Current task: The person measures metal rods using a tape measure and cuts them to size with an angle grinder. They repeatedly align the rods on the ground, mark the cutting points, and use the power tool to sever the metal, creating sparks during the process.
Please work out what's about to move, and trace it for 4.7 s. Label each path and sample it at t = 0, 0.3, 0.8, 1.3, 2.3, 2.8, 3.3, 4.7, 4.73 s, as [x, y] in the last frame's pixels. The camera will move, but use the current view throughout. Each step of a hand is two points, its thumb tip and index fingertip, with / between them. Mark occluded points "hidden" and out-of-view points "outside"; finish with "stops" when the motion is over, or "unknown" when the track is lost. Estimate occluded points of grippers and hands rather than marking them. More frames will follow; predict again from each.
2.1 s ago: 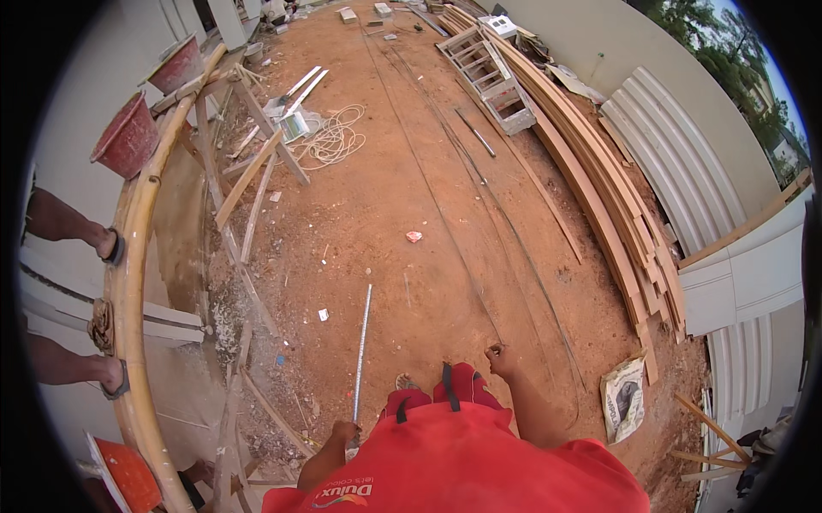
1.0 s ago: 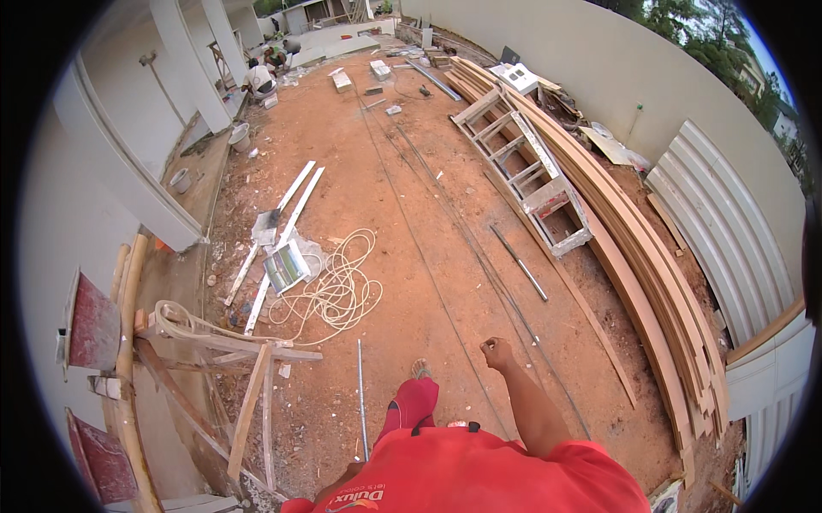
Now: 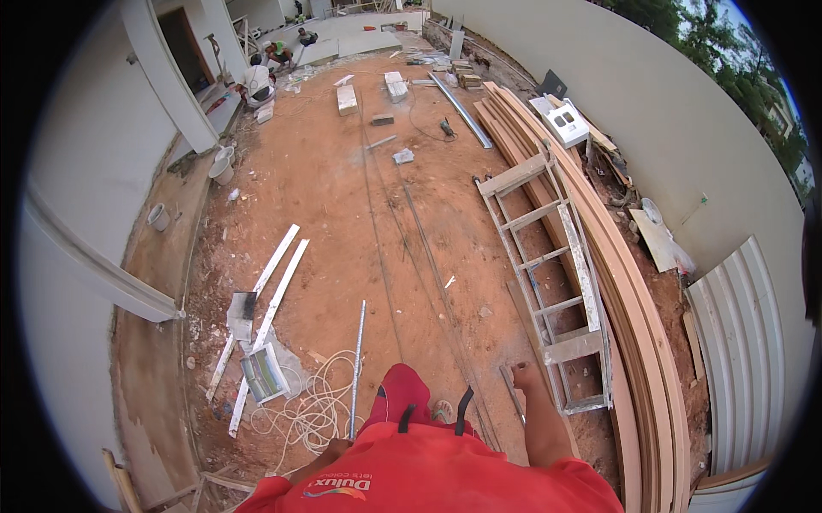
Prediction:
tape measure: [351, 439] [355, 368] [393, 248] [424, 149] [423, 92] [429, 91] [423, 96] [440, 82] [438, 81]
teal angle grinder: [447, 128] [447, 128] [447, 128] [447, 128] [447, 128] [447, 128] [455, 131] outside outside
left hand: [361, 447]/[355, 446] [364, 349]/[368, 358] [408, 241]/[407, 250] [431, 148]/[426, 153] [430, 92]/[431, 95] [434, 93]/[435, 95] [426, 91]/[427, 92] [443, 78]/[446, 81] [441, 78]/[445, 80]
right hand: [513, 368]/[517, 369] [509, 290]/[512, 292] [517, 303]/[520, 310] [513, 152]/[517, 158] [484, 119]/[488, 123] [468, 123]/[474, 128] [454, 142]/[464, 140] outside outside

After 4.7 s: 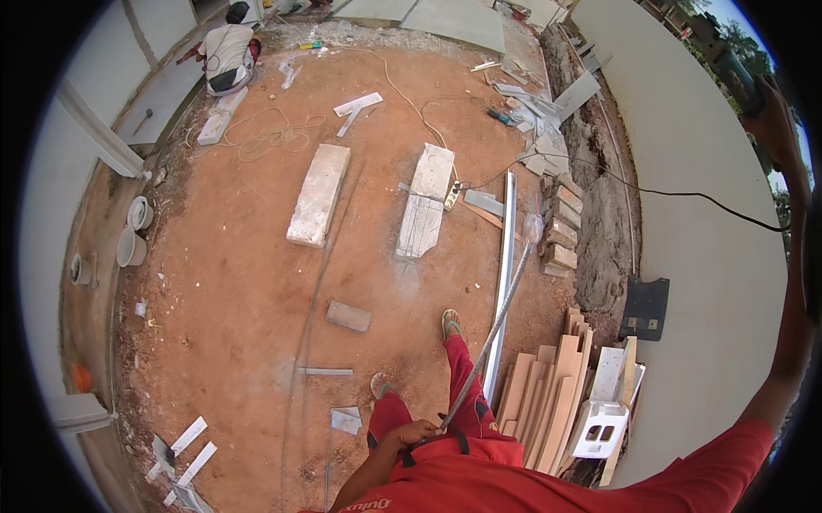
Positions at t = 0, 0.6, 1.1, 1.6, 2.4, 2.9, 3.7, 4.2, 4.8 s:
tape measure: [429, 437] [442, 418] [364, 342] [382, 319] [379, 322] [388, 305] [401, 311] [385, 312] [396, 316]
teal angle grinder: [728, 67] [463, 259] [419, 294] [425, 287] [429, 306] stops
thin steel rod: [327, 478] [327, 478] [327, 478] [327, 478] [327, 478] [327, 478] [327, 478] [325, 473] [333, 447]
left hand: [442, 436]/[443, 445] [433, 405]/[445, 408] [367, 333]/[370, 338] [384, 316]/[385, 323] [372, 316]/[380, 317] [348, 344]/[354, 346] [326, 464]/[327, 462] [325, 471]/[328, 468] [337, 427]/[341, 427]
right hand: [749, 114]/[751, 75] [481, 272]/[477, 255] [437, 295]/[427, 286] [442, 289]/[428, 276] [366, 315]/[368, 317] [372, 297]/[375, 299] [391, 310]/[400, 309] [382, 313]/[391, 314] [379, 311]/[387, 311]

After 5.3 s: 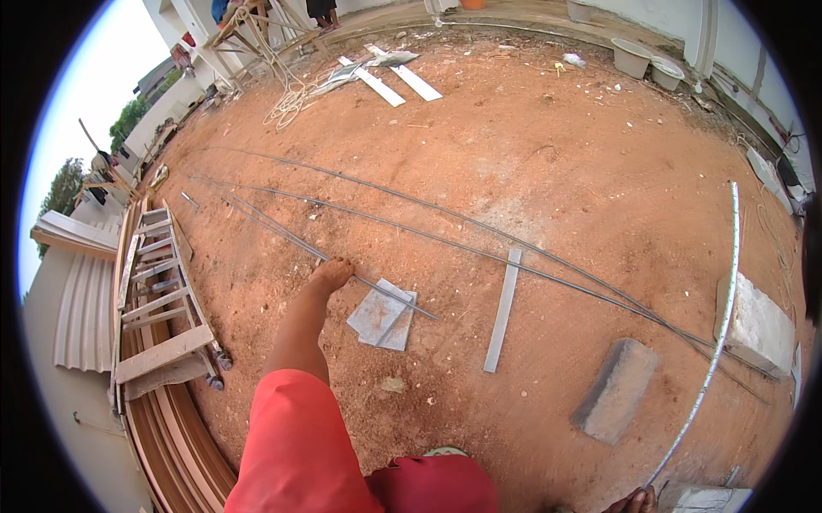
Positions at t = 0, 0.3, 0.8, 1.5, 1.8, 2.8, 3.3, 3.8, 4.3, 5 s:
tape measure: [640, 498] [648, 508] outside outside [618, 496] [506, 446] [507, 413] [509, 408] [494, 380] [433, 337]
thin steel rod: [315, 253] [300, 250] [527, 340] [578, 360] [554, 351] [572, 381] [581, 383] [575, 384] [556, 375] [508, 349]
thin steel rod: [315, 248] [300, 247] [521, 331] [567, 342] [545, 330] stops
left hand: [344, 271]/[346, 267] [332, 274]/[338, 270] [569, 368]/[561, 359] [569, 360]/[571, 350] [543, 353]/[552, 347] [519, 429]/[497, 432] [525, 395]/[503, 397] [531, 395]/[507, 394] [505, 373]/[484, 366] [435, 320]/[418, 317]
right hand: [643, 493]/[628, 500] [685, 483]/[670, 487] unknown

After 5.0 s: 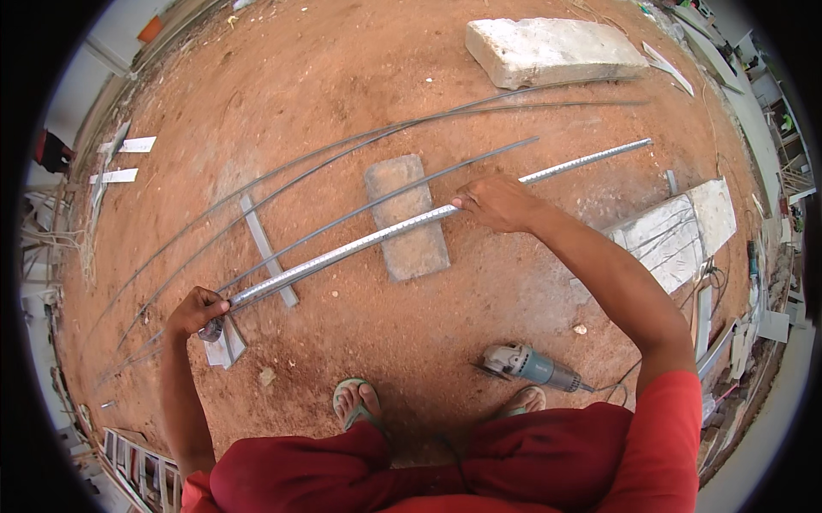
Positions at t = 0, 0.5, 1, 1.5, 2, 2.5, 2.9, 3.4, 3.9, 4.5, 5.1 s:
tape measure: [211, 328] [260, 311] [254, 325] [279, 334] [279, 338] [277, 336] [266, 324] [205, 345] [212, 336] [212, 334] [318, 282]
thin steel rod: [302, 272] [352, 256] [396, 243] [448, 211] [446, 212] [441, 213] [389, 239] [334, 271] [332, 270] [342, 267] [382, 239]
left hand: [230, 309]/[225, 317] [290, 290]/[282, 303] [272, 308]/[263, 319] [292, 314]/[282, 327] [293, 311]/[283, 325] [293, 310]/[284, 324] [285, 308]/[277, 317] [231, 323]/[227, 314] [241, 318]/[232, 319] [243, 314]/[233, 323] [363, 253]/[338, 263]
right hand: [458, 201]/[471, 202] [616, 149]/[620, 155] [597, 161]/[602, 146] [635, 160]/[635, 166] [633, 147]/[625, 149] [629, 150]/[621, 151] [626, 149]/[620, 153] [626, 145]/[622, 149] [628, 137]/[636, 143] [455, 205]/[473, 203] [593, 143]/[598, 151]

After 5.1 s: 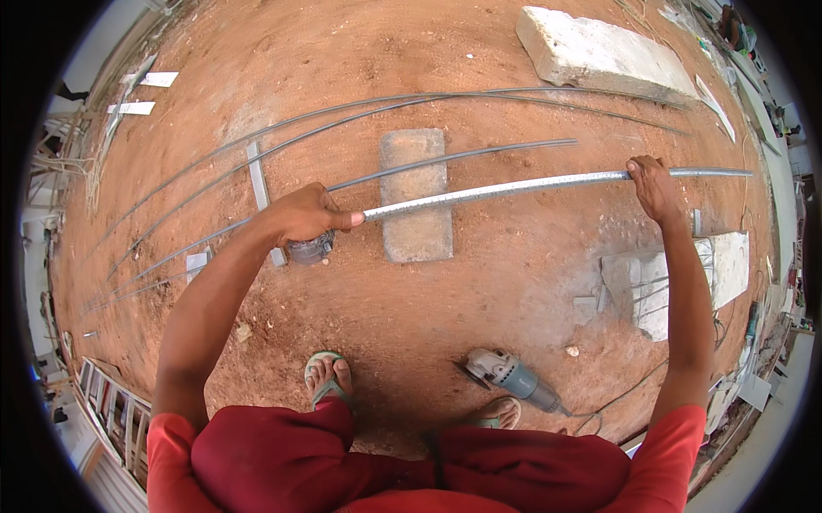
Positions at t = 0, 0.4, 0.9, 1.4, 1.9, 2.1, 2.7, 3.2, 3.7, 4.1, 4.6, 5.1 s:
tape measure: [310, 246] [263, 255] [162, 290] [155, 295] [172, 285] [171, 284] [170, 287] [178, 283] [230, 270] [188, 288] [194, 279] [178, 278]
thin steel rod: [388, 212] [388, 207] [326, 226] [318, 236] [313, 231] [313, 230] [311, 232] [388, 206] [421, 200] [351, 230] [354, 226] [345, 228]
left hand: [363, 224]/[336, 229] [305, 236]/[300, 228] [190, 275]/[193, 268] [190, 286]/[199, 270] [207, 278]/[202, 278] [208, 277]/[201, 278] [208, 279]/[202, 280] [200, 275]/[193, 277] [252, 257]/[255, 251] [213, 272]/[219, 270] [228, 272]/[218, 288] [214, 270]/[206, 287]
right hand: [631, 161]/[634, 171] [628, 159]/[631, 171] [629, 160]/[634, 168] [630, 159]/[638, 167] [634, 159]/[639, 167] [633, 156]/[639, 167] [569, 167]/[575, 164] [429, 179]/[462, 200] [587, 154]/[596, 168] [643, 163]/[647, 173] [641, 165]/[640, 163] [640, 164]/[642, 169]

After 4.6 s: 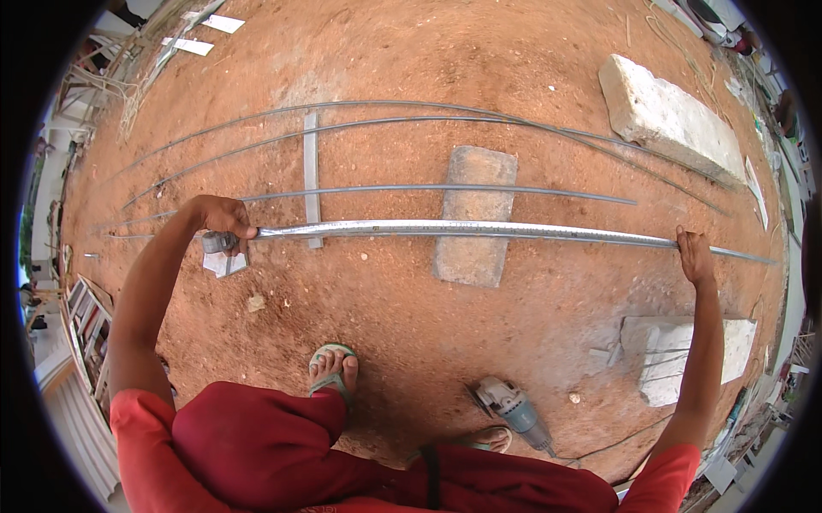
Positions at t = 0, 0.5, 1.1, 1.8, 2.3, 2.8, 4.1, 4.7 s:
tape measure: [220, 241] [202, 236] [210, 239] [220, 248] [220, 249] [238, 255] [231, 255] [238, 265]
thin steel rod: [401, 228] [392, 229] [389, 230] [386, 231] [383, 233] [448, 230] [304, 239] [293, 239]
small white chalk piece: [574, 398] [574, 398] [574, 398] [574, 398] [574, 398] [574, 398] [294, 221] [288, 229]
left hand: [255, 240]/[240, 253] [241, 235]/[227, 250] [251, 243]/[235, 254] [259, 242]/[247, 245] [258, 244]/[248, 247] [253, 239]/[239, 240] [268, 244]/[257, 245] [264, 247]/[255, 247]
right hand: [679, 235]/[678, 233] [678, 235]/[678, 239] [676, 229]/[680, 243] [681, 232]/[684, 244] [681, 230]/[683, 241] [689, 226]/[691, 224] [304, 222]/[297, 209] [300, 226]/[288, 220]

